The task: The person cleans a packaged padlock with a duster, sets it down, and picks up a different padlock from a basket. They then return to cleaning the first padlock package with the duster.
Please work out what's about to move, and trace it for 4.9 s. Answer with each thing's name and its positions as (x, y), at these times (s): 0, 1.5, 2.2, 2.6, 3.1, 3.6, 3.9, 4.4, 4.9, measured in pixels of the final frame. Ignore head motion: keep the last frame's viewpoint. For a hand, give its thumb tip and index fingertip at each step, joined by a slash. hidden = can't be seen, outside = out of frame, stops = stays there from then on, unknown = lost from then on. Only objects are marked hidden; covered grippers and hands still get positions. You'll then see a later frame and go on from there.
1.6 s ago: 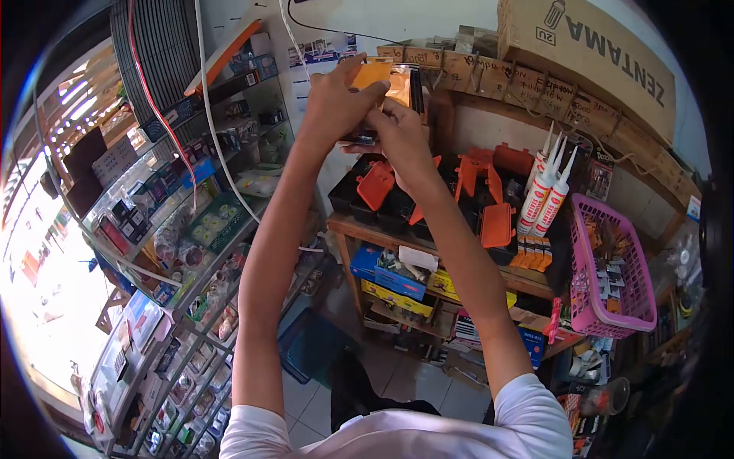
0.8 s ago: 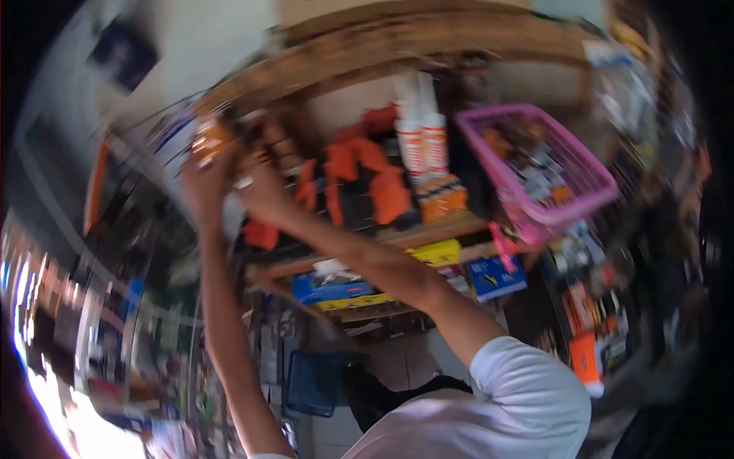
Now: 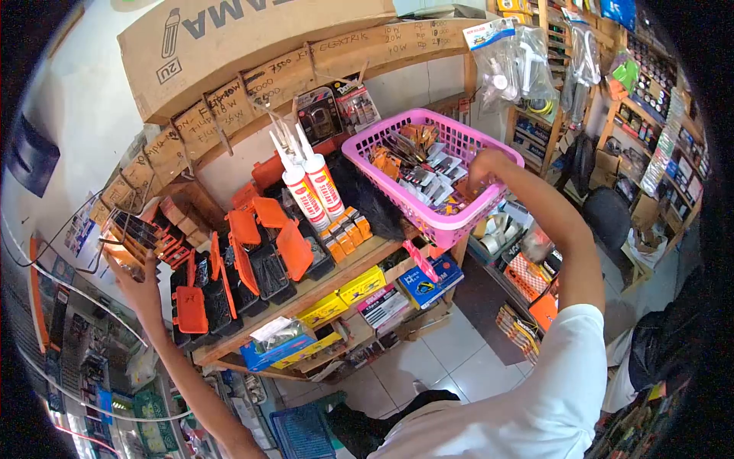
yellow-orange carded silver padlock: (468, 187) (485, 131) (365, 344) (356, 350) (317, 356) (290, 368) hidden hidden hidden
black feather duster with pink handle: (376, 209) (376, 209) (376, 209) (376, 209) (374, 215) (389, 297) (308, 370) (317, 358) (311, 375)
left hand: (147, 252)/(106, 248) (176, 291)/(133, 324) (381, 349)/(369, 330) (330, 347)/(364, 334) (283, 362)/(315, 335) (265, 373)/(286, 348) (268, 367)/(286, 346) (283, 377)/(302, 358) (282, 382)/(287, 364)
right hand: (471, 193)/(481, 185) (498, 142)/(486, 133) (390, 371)/(377, 343) (422, 283)/(425, 254) (397, 248)/(398, 255) (407, 372)/(404, 371) (373, 398)/(386, 401) (368, 390)/(372, 372) (364, 398)/(370, 397)

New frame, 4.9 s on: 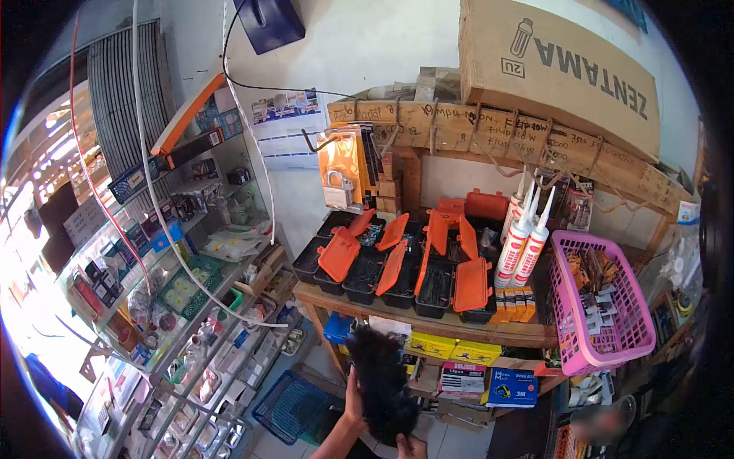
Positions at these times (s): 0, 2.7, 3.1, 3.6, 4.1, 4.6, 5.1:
yellow-orange carded silver padlock: hidden (416, 351) (421, 352) (427, 357) (442, 362) (458, 364) (449, 337)
black feather duster with pink handle: (383, 386) (460, 345) (468, 355) (469, 354) (483, 362) (487, 376) (470, 384)
left hand: (364, 374)/(381, 364) (405, 323)/(439, 331) (405, 319)/(438, 325) (420, 323)/(454, 336) (432, 323)/(464, 340) (454, 337)/(480, 344) (438, 331)/(467, 328)
right hand: (400, 436)/(400, 438) (489, 395)/(502, 406) (503, 400)/(515, 412) (502, 398)/(512, 410) (511, 405)/(518, 418) (507, 422)/(518, 432) (486, 431)/(489, 447)

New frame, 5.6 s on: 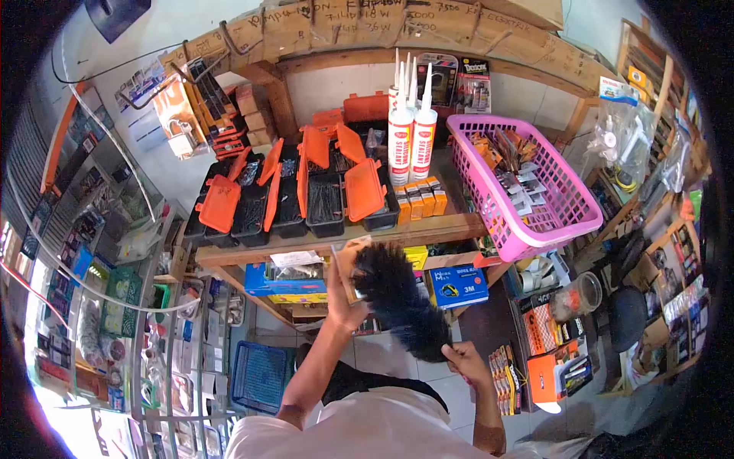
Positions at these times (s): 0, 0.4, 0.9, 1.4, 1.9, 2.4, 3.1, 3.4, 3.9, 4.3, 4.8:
yellow-orange carded silver padlock: (351, 269) (362, 306) (322, 303) (312, 291) (314, 300) (310, 300) (305, 298) (321, 301) (333, 307) (313, 313) (217, 280)
black feather duster with pink handle: (400, 302) (388, 296) (397, 315) (368, 317) (357, 323) (347, 324) (353, 320) (421, 269) (456, 187) stops
left hand: (335, 255)/(369, 244) (357, 281)/(382, 274) (306, 292)/(324, 292) (279, 286)/(319, 267) (289, 290)/(322, 272) (299, 290)/(329, 273) (289, 288)/(315, 270) (285, 291)/(316, 274) (300, 294)/(332, 280) (277, 306)/(305, 290) (223, 269)/(201, 251)
right hand: (444, 346)/(456, 363) (437, 338)/(451, 354) (444, 356)/(463, 363) (415, 358)/(427, 372) (404, 367)/(418, 379) (396, 365)/(411, 378) (397, 360)/(407, 377) (444, 329)/(446, 349) (464, 224)/(465, 211) (456, 251)/(470, 213) (268, 326)/(246, 293)

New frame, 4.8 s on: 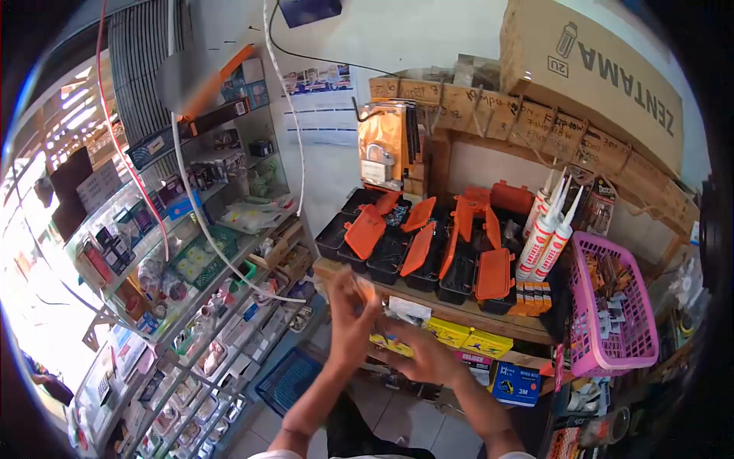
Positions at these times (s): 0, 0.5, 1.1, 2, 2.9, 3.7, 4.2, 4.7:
yellow-orange carded silver padlock: (362, 301) (366, 133) (371, 138) (360, 124) (357, 146) stops
orange carded brass padlock: hidden hidden hidden hidden hidden (619, 268) (637, 333) (475, 396)
left hand: (375, 295)/(356, 269) (380, 122)/(325, 90) (372, 133)/(344, 122) (391, 131)/(351, 105) (392, 177)/(363, 142) (388, 194)/(361, 159) (470, 363)/(460, 330) (470, 380)/(489, 383)
right hand: (385, 356)/(380, 323) (350, 169)/(339, 159) (351, 171)/(349, 153) (637, 284)/(632, 286) (616, 262)/(621, 268) (628, 270)/(630, 268) (648, 343)/(644, 337) (539, 405)/(535, 405)

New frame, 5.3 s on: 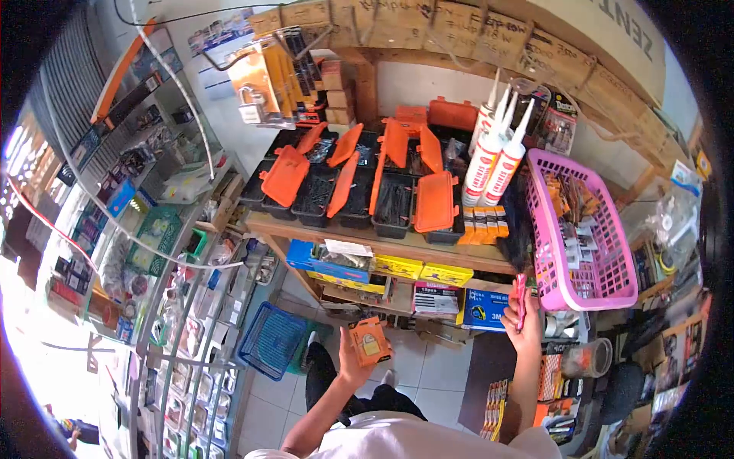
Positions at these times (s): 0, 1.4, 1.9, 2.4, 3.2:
black feather duster with pink handle: (517, 235) (344, 344) (361, 332) (368, 336) (375, 334)
left hand: (342, 327)/(379, 323) (307, 314)/(326, 304) (322, 318)/(341, 309) (327, 317)/(349, 308) (338, 307)/(357, 296)
right hand: (533, 291)/(517, 284) (407, 394)/(405, 391) (412, 394)/(407, 393) (420, 396)/(415, 397) (426, 394)/(423, 391)

